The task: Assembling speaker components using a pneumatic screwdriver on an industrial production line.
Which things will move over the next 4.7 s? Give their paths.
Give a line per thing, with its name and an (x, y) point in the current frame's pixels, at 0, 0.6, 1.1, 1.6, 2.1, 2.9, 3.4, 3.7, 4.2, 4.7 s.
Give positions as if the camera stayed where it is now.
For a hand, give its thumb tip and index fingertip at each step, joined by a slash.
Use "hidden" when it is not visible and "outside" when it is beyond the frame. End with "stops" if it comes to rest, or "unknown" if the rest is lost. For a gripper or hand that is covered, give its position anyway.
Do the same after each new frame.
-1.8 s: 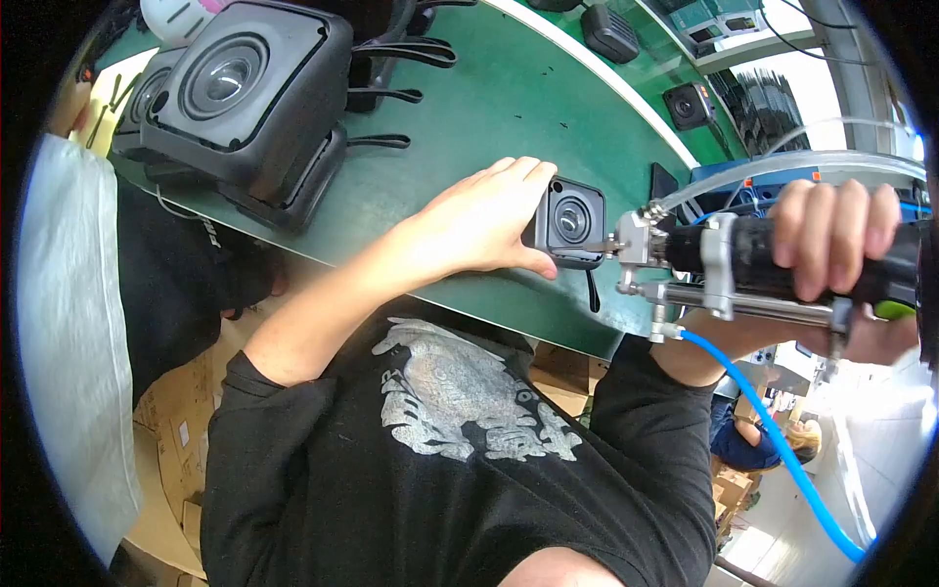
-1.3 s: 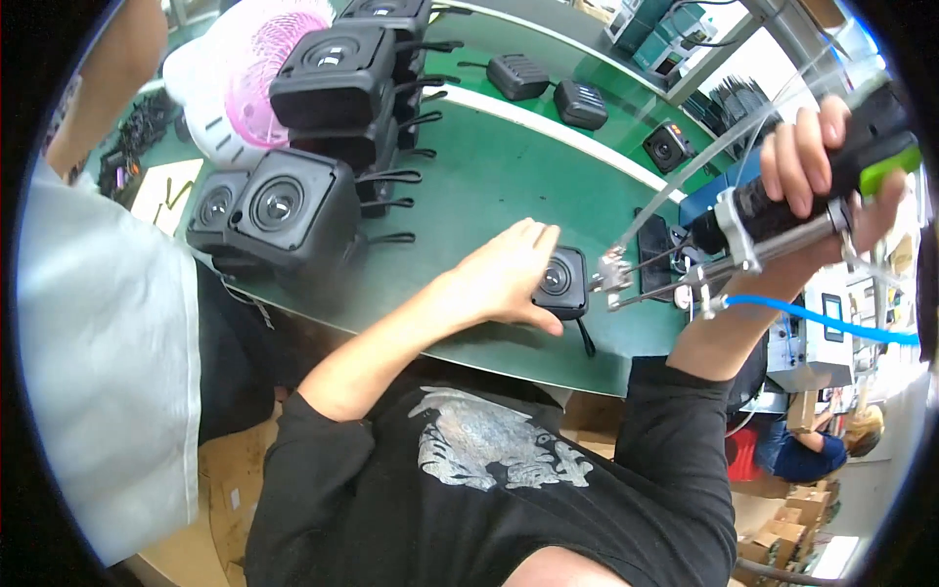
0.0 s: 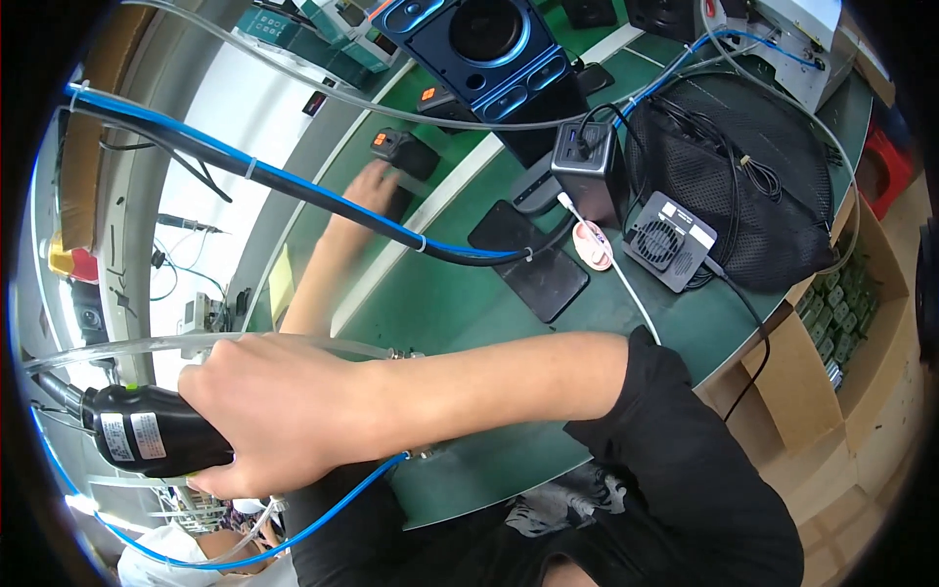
black pneumatic screwdriver: (169, 430) (176, 421) (222, 328) (249, 414) (283, 425) (318, 503) (333, 501) (346, 486) (325, 475) (282, 438)
small black speaker with strap: (395, 201) (357, 188) (456, 422) (444, 436) (464, 419) (462, 417) (464, 420) (461, 420) (460, 418) (449, 426)
left hand: (396, 214)/(393, 170) (365, 221)/(334, 159) (482, 450)/(416, 395) (493, 458)/(412, 402) (501, 438)/(436, 392) (497, 431)/(440, 397) (501, 435)/(445, 402) (500, 434)/(442, 401) (506, 424)/(429, 382) (490, 446)/(428, 391)
right hand: (224, 478)/(233, 405) (225, 478)/(235, 402) (203, 345)/(224, 310) (117, 502)/(141, 407) (185, 462)/(223, 425) (169, 584)/(150, 513) outside/(200, 540) outside/(192, 532) outside/(174, 509) (200, 560)/(170, 475)

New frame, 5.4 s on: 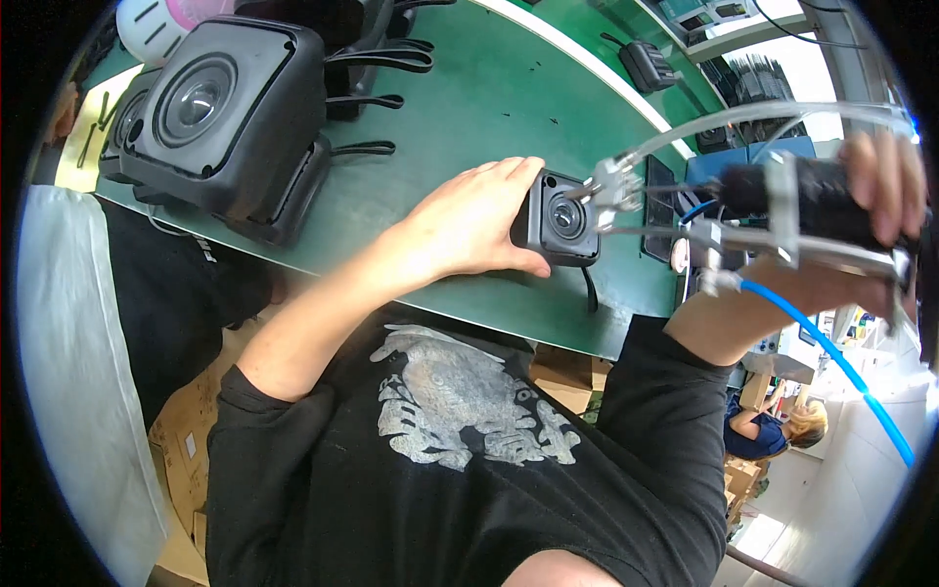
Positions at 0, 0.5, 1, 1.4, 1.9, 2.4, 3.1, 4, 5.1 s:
black pneumatic screwdriver: (800, 198) (779, 255) (820, 225) (859, 176) (833, 89) (877, 116) (877, 128) (827, 210) (827, 258)
small black speaker with strap: (559, 219) (560, 220) (572, 216) (590, 226) (653, 58) (683, 82) stops
small black speaker with strap: (647, 66) (647, 66) (647, 66) (647, 66) (647, 66) (745, 158) (816, 177) (548, 240) (564, 219)
left hand: (540, 270)/(533, 160) (544, 270)/(536, 163) (540, 270)/(536, 164) (549, 257)/(588, 170) (613, 46)/outside (631, 84)/(682, 107) (718, 96)/(723, 38) (529, 295)/(529, 176) (534, 256)/(556, 174)

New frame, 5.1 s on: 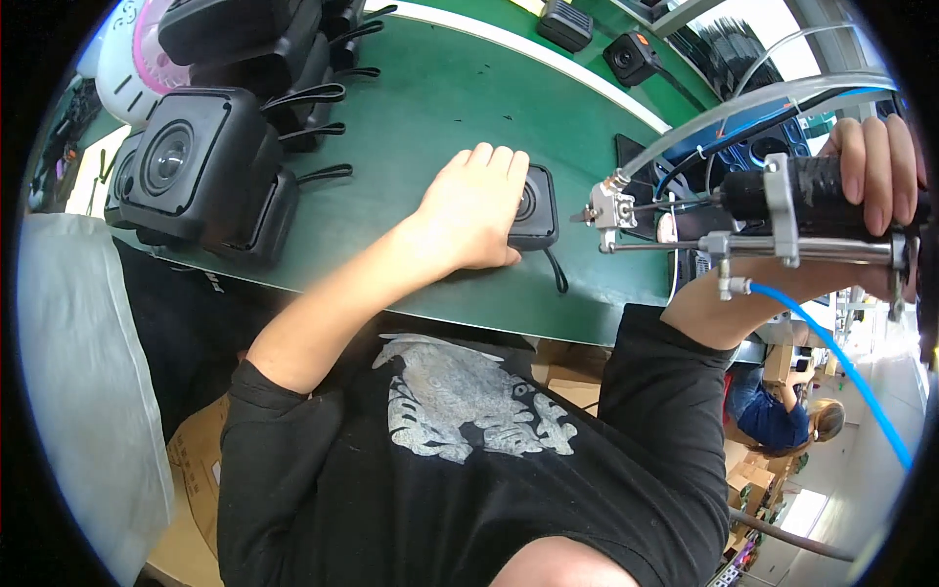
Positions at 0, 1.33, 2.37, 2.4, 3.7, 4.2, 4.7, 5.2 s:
black pneumatic screwdriver: (800, 194) (771, 115) (793, 168) (779, 167) (815, 73) outside hidden (824, 27)
small black speaker with strap: (525, 208) (531, 212) (537, 215) (526, 215) (551, 181) (573, 119) (591, 69) (603, 29)
small black speaker with strap: (565, 25) (565, 25) (565, 25) (565, 25) (565, 25) (565, 25) (565, 25) (707, 100)
left hand: (509, 250)/(516, 167) (523, 262)/(506, 157) (523, 259)/(510, 161) (520, 259)/(509, 162) (531, 217)/(559, 125) (495, 6)/outside (603, 63)/(649, 37) (632, 71)/(671, 73)

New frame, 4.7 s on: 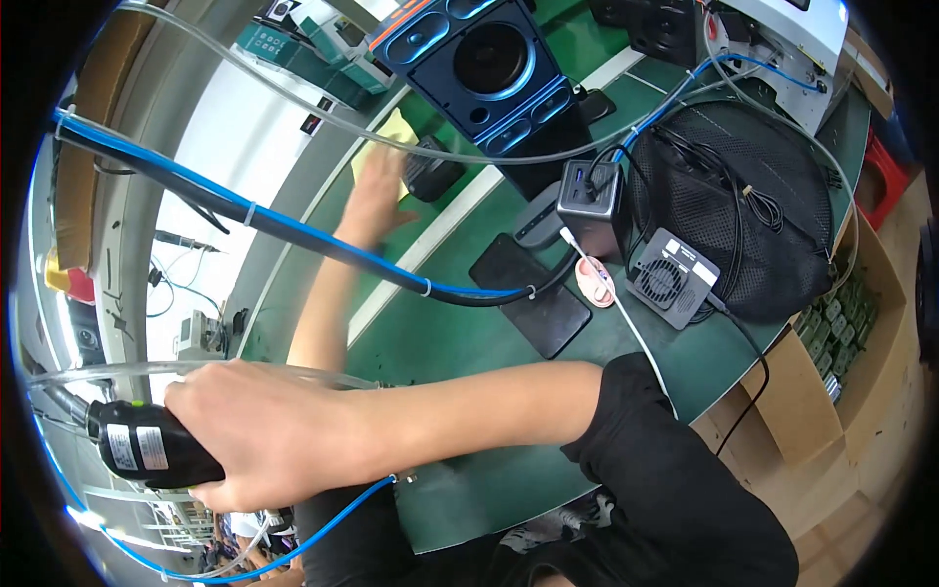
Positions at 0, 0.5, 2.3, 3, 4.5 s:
black pneumatic screwdriver: (161, 443) (166, 433) (274, 433) (325, 511) (284, 477)
small black speaker with strap: (392, 304) (357, 260) stops
small black speaker with strap: (433, 173) (429, 161) (474, 421) (461, 433) (458, 443)
left hand: (420, 203)/(393, 142) (429, 178)/(433, 132) (501, 442)/(438, 409) (489, 450)/(432, 423) (496, 466)/(423, 416)
right hand: (219, 488)/(212, 422) (215, 480)/(214, 404) (175, 432)/(213, 426) outside/(199, 534) (202, 486)/(233, 470)

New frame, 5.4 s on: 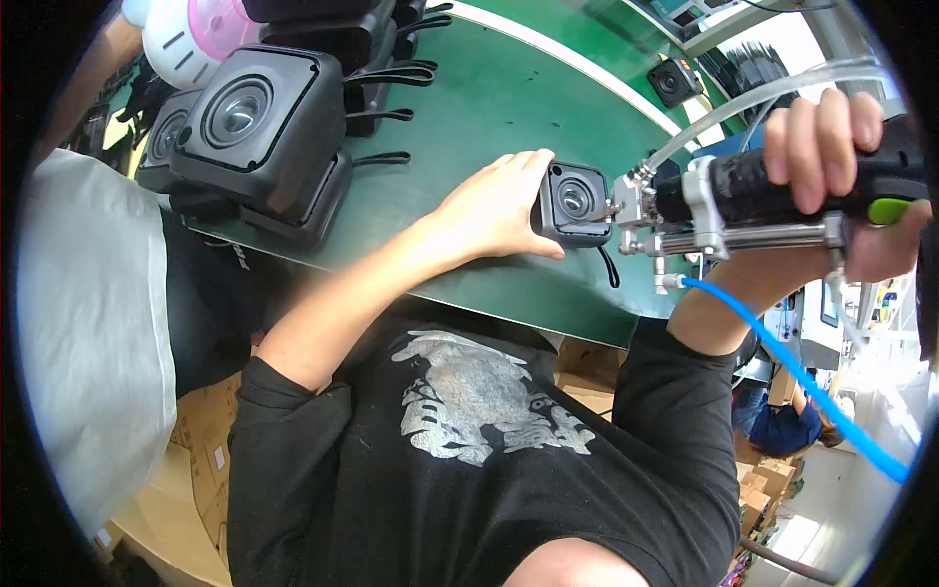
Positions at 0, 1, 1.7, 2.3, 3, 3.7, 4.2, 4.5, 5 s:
black pneumatic screwdriver: (763, 183) (825, 125) (827, 141) (809, 143) (809, 154) (765, 130) (785, 144) (782, 147) (776, 147)
small black speaker with strap: (572, 204) (652, 71) (677, 77) stops
small black speaker with strap: (264, 129) (264, 129) (264, 129) (258, 121) (560, 212) (557, 218) (556, 220) (556, 220) (563, 217)
left hand: (553, 253)/(546, 154) (633, 101)/(631, 27) (600, 164)/(627, 96) (305, 149)/(201, 72) (536, 251)/(563, 162) (540, 261)/(558, 173) (577, 232)/(571, 151) (577, 193)/(577, 178) (575, 249)/(570, 157)

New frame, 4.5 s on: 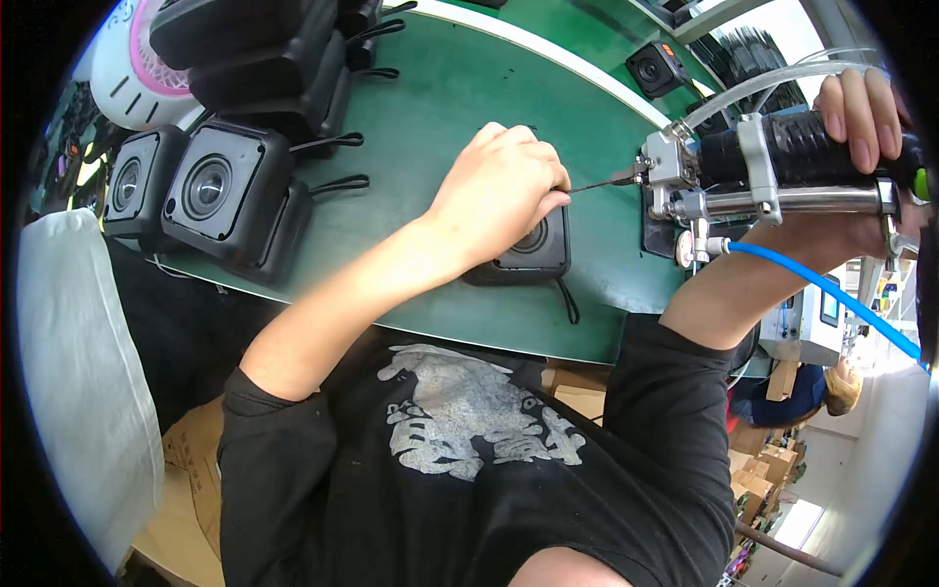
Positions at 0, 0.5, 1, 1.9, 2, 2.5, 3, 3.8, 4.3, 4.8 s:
black pneumatic screwdriver: (785, 151) (778, 150) (746, 130) (793, 129) (781, 130) (736, 123) (834, 247) (783, 257) (786, 243) (804, 153)
small black speaker with strap: (524, 241) (536, 234) (534, 233) (519, 230) (519, 230) (537, 235) (538, 228) (536, 230) (547, 234) (549, 233)
left hand: (553, 203)/(554, 186) (552, 264)/(544, 164) (517, 275)/(530, 180) (532, 150)/(534, 124) (544, 169)/(536, 108) (521, 273)/(527, 184) (527, 266)/(522, 189) (525, 271)/(520, 188) (540, 277)/(539, 186) (531, 278)/(529, 173)
right hand: (912, 224)/(885, 138) (911, 214)/(878, 140) (897, 146)/(832, 82) unknown

